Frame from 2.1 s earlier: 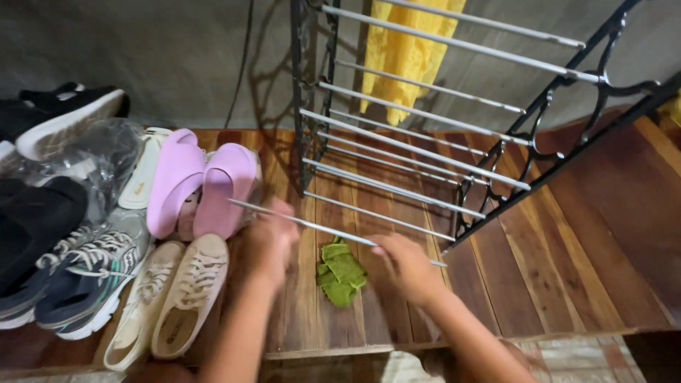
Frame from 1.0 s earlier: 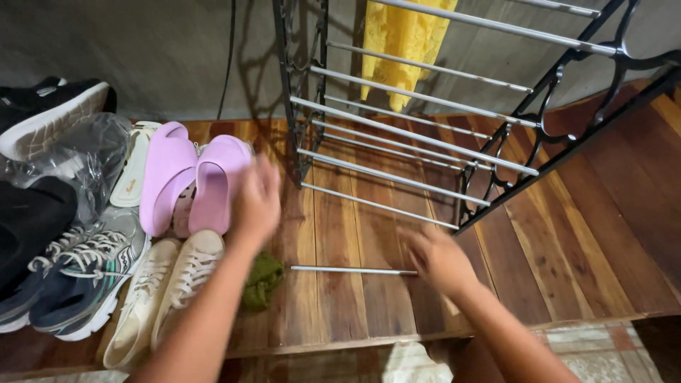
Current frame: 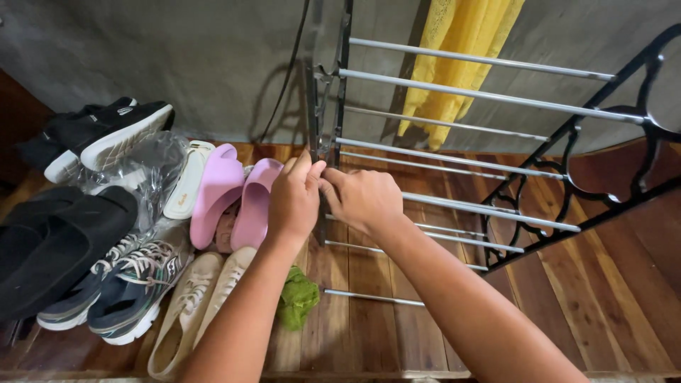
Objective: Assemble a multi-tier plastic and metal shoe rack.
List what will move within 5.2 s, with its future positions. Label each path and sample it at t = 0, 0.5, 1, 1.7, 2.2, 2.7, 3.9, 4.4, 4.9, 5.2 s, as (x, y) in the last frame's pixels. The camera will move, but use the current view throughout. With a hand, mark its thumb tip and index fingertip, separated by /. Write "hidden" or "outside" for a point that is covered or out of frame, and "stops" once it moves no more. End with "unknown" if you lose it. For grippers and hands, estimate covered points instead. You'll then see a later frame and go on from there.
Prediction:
silver metal rod: (449, 203) (427, 257) (389, 279) (378, 298) (398, 300) stops
silver metal rod: (490, 97) (490, 97) (490, 97) (490, 97) (490, 97) (484, 91) (479, 101) (470, 90) (472, 87) (444, 102)
left hand: (322, 164)/(314, 148) (337, 182)/(308, 166) (383, 287)/(381, 267) (354, 309)/(377, 298) (312, 192)/(303, 176) (307, 100)/(302, 67) (308, 105)/(311, 81) (316, 114)/(271, 74) (605, 122)/(610, 95) (604, 122)/(589, 126)
right hand: (320, 183)/(332, 183) (375, 223)/(371, 197) (484, 298)/(480, 290) (454, 304)/(449, 293) (435, 249)/(446, 247) (327, 79)/(333, 68) (314, 85)/(332, 90) (355, 102)/(355, 84) outside (656, 116)/(610, 109)

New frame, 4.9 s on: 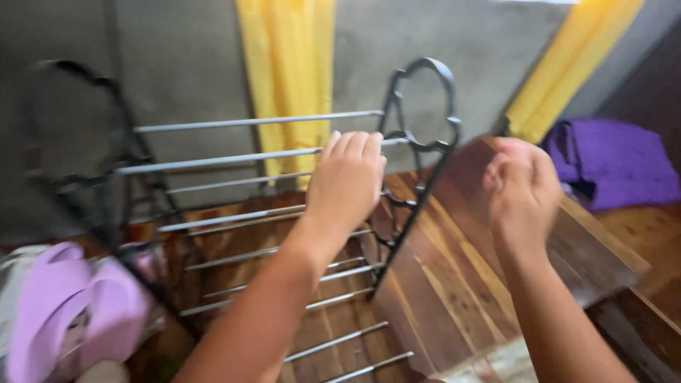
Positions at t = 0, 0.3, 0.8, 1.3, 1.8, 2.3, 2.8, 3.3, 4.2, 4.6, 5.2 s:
silver metal rod: (264, 155) (263, 164) (265, 165) (359, 82) (166, 295) (294, 371) (307, 381) (313, 381) stops
silver metal rod: (260, 121) (260, 121) (260, 121) (260, 121) (260, 121) (260, 121) (260, 121) (260, 121) (259, 134) (253, 133) (267, 140)
black-sided shoe rack frame: (271, 216) (281, 219) (278, 222) (285, 224) (285, 224) (285, 224) (285, 224) (285, 224) (278, 217) (282, 222) (282, 222)
left hand: (385, 161)/(380, 138) (405, 152)/(398, 156) (417, 159)/(401, 163) outside outside outside outside (179, 359)/(180, 352) (120, 170)/(139, 154) outside (380, 131)/(375, 115)
right hand: (515, 154)/(498, 159) (433, 142)/(410, 138) (426, 147)/(404, 149) (481, 137)/(477, 125) (296, 322)/(289, 293) (381, 352)/(376, 340) (389, 364)/(380, 355) (345, 325)/(342, 314) (122, 152)/(141, 147) (179, 152)/(176, 127) (495, 128)/(489, 114)

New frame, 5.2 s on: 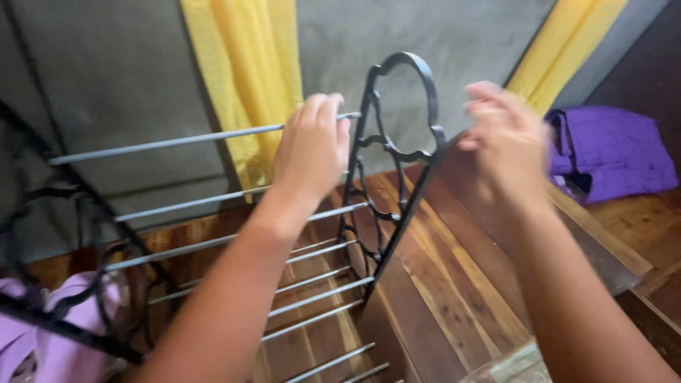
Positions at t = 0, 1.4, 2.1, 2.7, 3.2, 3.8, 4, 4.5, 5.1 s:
silver metal rod: (211, 136) (205, 148) (194, 184) outside outside outside outside outside hidden
silver metal rod: (240, 236) (240, 236) (240, 236) (240, 236) (240, 236) (240, 236) (240, 236) (251, 252) (219, 250)
black-sided shoe rack frame: (243, 236) (223, 256) (236, 266) (236, 266) (236, 266) (236, 266) (236, 266) (234, 266) (226, 247)
left hand: (347, 119)/(340, 100) (348, 139)/(347, 144) outside outside outside outside outside/(30, 368) (51, 331)/(55, 303) outside/(44, 375)
right hand: (482, 108)/(474, 92) (377, 163)/(359, 149) (328, 192)/(322, 134) outside outside outside (185, 379)/(186, 371) (80, 302)/(96, 287) (172, 314)/(163, 279)

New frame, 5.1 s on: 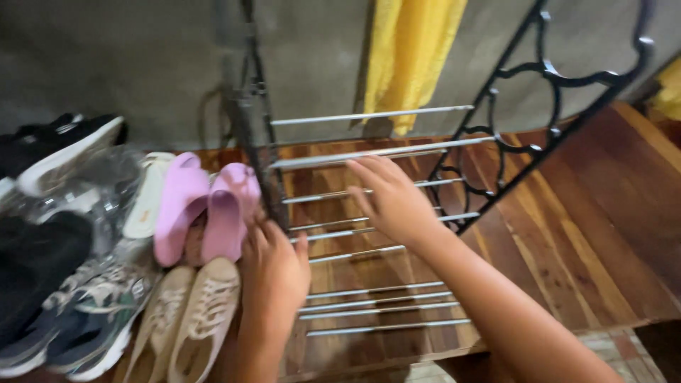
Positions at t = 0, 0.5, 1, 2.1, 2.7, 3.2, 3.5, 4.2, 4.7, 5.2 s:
silver metal rod: (383, 152) (378, 149) (371, 154) (394, 267) (392, 315) (394, 320) (386, 323) hidden hidden hidden
silver metal rod: (372, 115) (372, 115) (372, 115) (372, 115) (372, 115) (372, 115) (372, 115) (368, 116) (371, 117) (392, 107)
left hand: (303, 233)/(260, 211) (483, 159)/(474, 143) (486, 141)/(483, 140) (227, 246)/(263, 246) (304, 316)/(296, 308) (306, 324)/(294, 310) (251, 235)/(257, 240) (268, 158)/(271, 130) (214, 154)/(215, 137) (468, 103)/(467, 95)
right hand: (351, 191)/(351, 160) (558, 149)/(545, 146) (503, 140)/(485, 132) (434, 251)/(425, 214) (429, 316)/(422, 306) (428, 315)/(423, 306) (384, 236)/(382, 231) (265, 129)/(274, 126) (295, 128)/(294, 117) (663, 128)/(658, 131)

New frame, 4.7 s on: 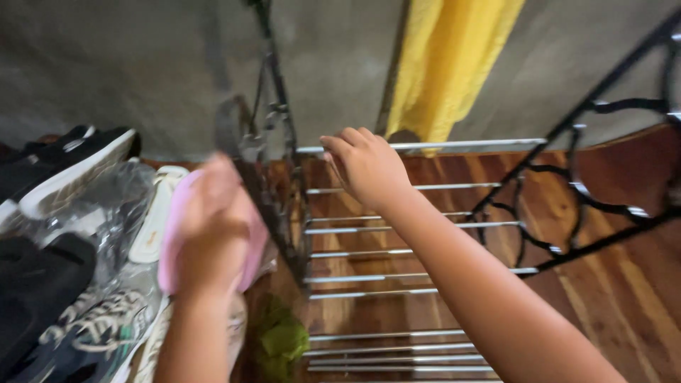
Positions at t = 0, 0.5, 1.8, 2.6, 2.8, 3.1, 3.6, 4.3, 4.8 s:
silver metal rod: (420, 146) (448, 138) (447, 122) (466, 280) (423, 366) (405, 360) (406, 345) (424, 365) hidden
silver metal rod: (420, 276) (420, 276) (420, 276) (420, 276) (420, 276) (420, 276) (420, 276) (437, 284) (434, 280)
black-sided shoe rack frame: (420, 194) (420, 194) (408, 192) (443, 215) (443, 215) (443, 215) (443, 215) (437, 211) (429, 211)
left hand: (228, 192)/(230, 169) (570, 143)/(567, 131) (641, 90)/(626, 86) (147, 279)/(183, 153) (226, 375)/(251, 344) (287, 349)/(283, 341) (327, 356)/(309, 337) (324, 282)/(318, 290) outside
right hand: (326, 158)/(326, 144) outside (554, 162)/(544, 164) (640, 332)/(636, 282) outside/(563, 348) (508, 376)/(504, 355) (500, 348)/(497, 336) (323, 304)/(325, 294) (314, 295)/(322, 282)

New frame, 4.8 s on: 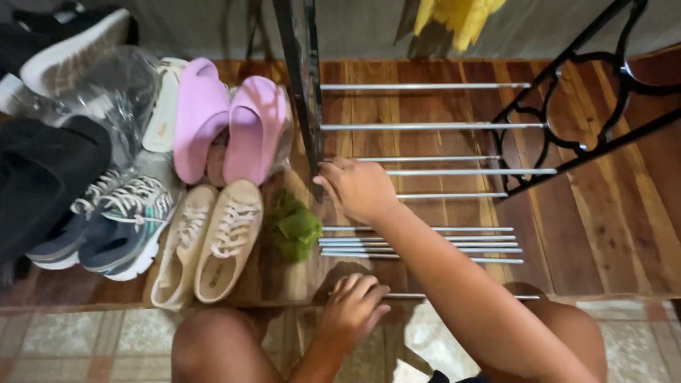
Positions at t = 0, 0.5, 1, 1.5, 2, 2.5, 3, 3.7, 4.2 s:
silver metal rod: (434, 296) (422, 261) (422, 263) hidden hidden hidden hidden hidden hidden
silver metal rod: (438, 172) (433, 175) (437, 174) (445, 169) (408, 181) (386, 176) (403, 204) (411, 238) (411, 203)
black-sided shoe rack frame: (445, 90) (445, 90) (447, 83) (456, 78) (461, 90) (443, 91) (449, 87) stops
left hand: (385, 309)/(386, 290) (367, 256)/(361, 248) (313, 161)/(306, 172) (433, 189)/(427, 188) (540, 172)/(535, 172) (547, 170)/(522, 171) (389, 130)/(415, 122) (316, 237)/(314, 234) (342, 198)/(314, 179)
right hand: (316, 183)/(324, 173) (317, 184)/(323, 174) (315, 187)/(322, 178) (533, 188)/(531, 173) (573, 161)/(578, 154) (574, 163)/(578, 159) (432, 244)/(419, 220) (465, 245)/(460, 237) (445, 220)/(444, 215)

